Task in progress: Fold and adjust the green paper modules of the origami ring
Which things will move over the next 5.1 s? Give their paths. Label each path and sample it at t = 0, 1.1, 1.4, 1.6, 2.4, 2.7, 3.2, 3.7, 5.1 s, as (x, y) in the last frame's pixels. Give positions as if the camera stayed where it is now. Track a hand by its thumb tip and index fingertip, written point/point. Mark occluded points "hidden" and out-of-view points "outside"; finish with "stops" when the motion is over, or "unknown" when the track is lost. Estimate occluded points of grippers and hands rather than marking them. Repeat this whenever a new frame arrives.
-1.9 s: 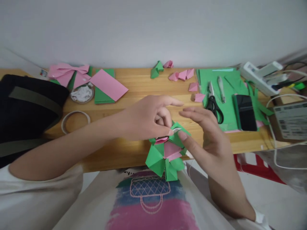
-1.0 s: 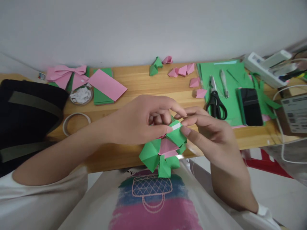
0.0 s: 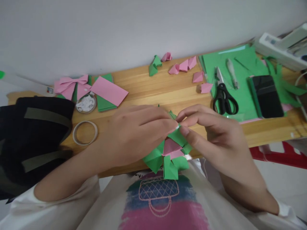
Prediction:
green and pink origami ring: (168, 144) (169, 140) (169, 137) (169, 137) (161, 133) (159, 136) (162, 118) (162, 118) (156, 131)
white tape backing strip: (178, 127) hidden hidden (176, 119) (173, 134) (171, 133) (170, 124) hidden hidden
left hand: (168, 125)/(174, 131) (168, 126)/(174, 131) (167, 123)/(173, 126) (167, 124)/(174, 126) (176, 124)/(177, 134) (172, 120)/(173, 129) (164, 125)/(163, 136) (164, 125)/(162, 136) (69, 96)/(81, 97)
right hand: (180, 129)/(182, 136) (180, 127)/(180, 134) (180, 122)/(178, 129) (181, 121)/(179, 127) (181, 135)/(180, 138) (178, 133)/(179, 136) (174, 130)/(172, 132) (173, 131)/(169, 133) (167, 128)/(166, 135)

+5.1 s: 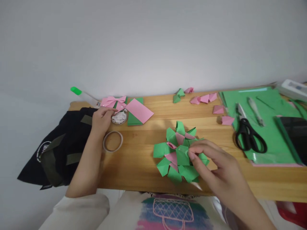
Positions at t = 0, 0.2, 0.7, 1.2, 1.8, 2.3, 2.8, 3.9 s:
green and pink origami ring: (180, 153) (179, 153) (189, 165) (183, 164) (185, 162) (185, 163) (185, 160) (185, 158)
left hand: (114, 111)/(120, 112) (159, 137)/(162, 129) (193, 155)/(188, 157) (177, 183)/(177, 179) (179, 179)/(182, 171) (184, 184)/(181, 172) (183, 184)/(181, 172) (182, 183)/(181, 171)
right hand: (191, 152)/(190, 159) (192, 154)/(191, 160) (201, 169)/(199, 166) (197, 183)/(189, 181) (190, 191)/(189, 187) (192, 183)/(198, 192) (192, 183)/(193, 186) (193, 181)/(195, 188)

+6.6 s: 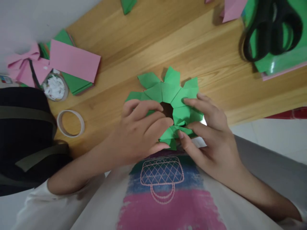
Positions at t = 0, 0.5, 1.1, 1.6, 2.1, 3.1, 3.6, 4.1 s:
green and pink origami ring: (168, 107) (164, 111) (160, 112) (158, 112) (158, 112) (162, 113) stops
left hand: (174, 140)/(167, 125) (169, 138)/(167, 132) (166, 140)/(163, 133) (164, 140)/(156, 139) (164, 141)/(157, 139) (169, 142)/(159, 131) (163, 144)/(161, 134) (165, 144)/(160, 135)
right hand: (180, 132)/(185, 138) (176, 133)/(182, 141) (176, 134)/(178, 134) (176, 131)/(176, 135) (174, 130)/(175, 135) (174, 129)/(175, 136) (179, 143)/(176, 141) (179, 143)/(176, 142)

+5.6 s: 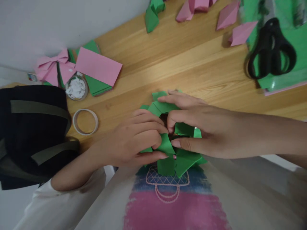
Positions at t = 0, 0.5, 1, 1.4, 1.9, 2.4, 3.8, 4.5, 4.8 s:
green and pink origami ring: (169, 133) (168, 132) (168, 130) (168, 129) (168, 124) (168, 118) (172, 113) stops
left hand: (168, 156)/(154, 152) (168, 156)/(153, 151) (169, 155)/(154, 150) (169, 153)/(154, 149) (170, 147)/(156, 145) (167, 136)/(163, 138) (170, 130)/(166, 133) (171, 133)/(165, 134) (172, 134)/(166, 134)
right hand: (173, 142)/(174, 138) (173, 134)/(173, 135) (172, 134)/(173, 134) (172, 132)/(173, 133) (172, 132)/(169, 127) (172, 129)/(171, 122) (186, 122)/(180, 124) (182, 134)/(197, 146) (186, 132)/(195, 144)

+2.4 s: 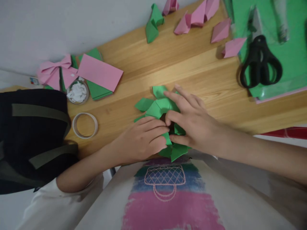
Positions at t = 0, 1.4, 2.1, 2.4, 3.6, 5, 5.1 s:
green and pink origami ring: (166, 123) (170, 119) stops
left hand: (165, 141)/(161, 143) (168, 135)/(164, 138) (169, 138)/(163, 138) (170, 139)/(164, 139) (168, 142)/(162, 142) (168, 137)/(162, 142) (168, 136)/(162, 142)
right hand: (170, 133)/(169, 127) (183, 128)/(177, 130) (179, 140)/(193, 150) (183, 137)/(191, 148) (182, 136)/(190, 149) (178, 134)/(200, 145) (178, 135)/(200, 144)

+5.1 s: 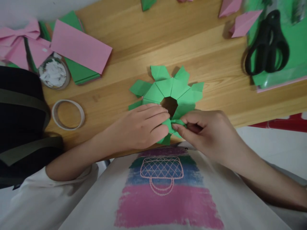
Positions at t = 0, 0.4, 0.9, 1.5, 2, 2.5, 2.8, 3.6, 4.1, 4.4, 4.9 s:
green and pink origami ring: (168, 105) (168, 105) (167, 105) (165, 103) (163, 104) (174, 117) (181, 117) (175, 87) (175, 82) (172, 85) (169, 98)
left hand: (166, 126)/(158, 133) (167, 128)/(161, 131) (168, 128)/(162, 129) (168, 130)/(158, 128) (156, 117)/(159, 122) (175, 115)/(180, 110) (177, 113)/(184, 113) (186, 99)/(175, 84) (194, 95)/(168, 81) (186, 99)/(165, 87) (158, 121)/(163, 112)
right hand: (177, 125)/(201, 134) (179, 123)/(187, 132) (176, 122)/(186, 132) (170, 118)/(183, 129) (171, 116)/(168, 120) (190, 133)/(185, 134) (189, 130)/(188, 141) (184, 99)/(186, 111) (182, 97)/(188, 115) (175, 110)/(184, 126) (192, 107)/(185, 115)

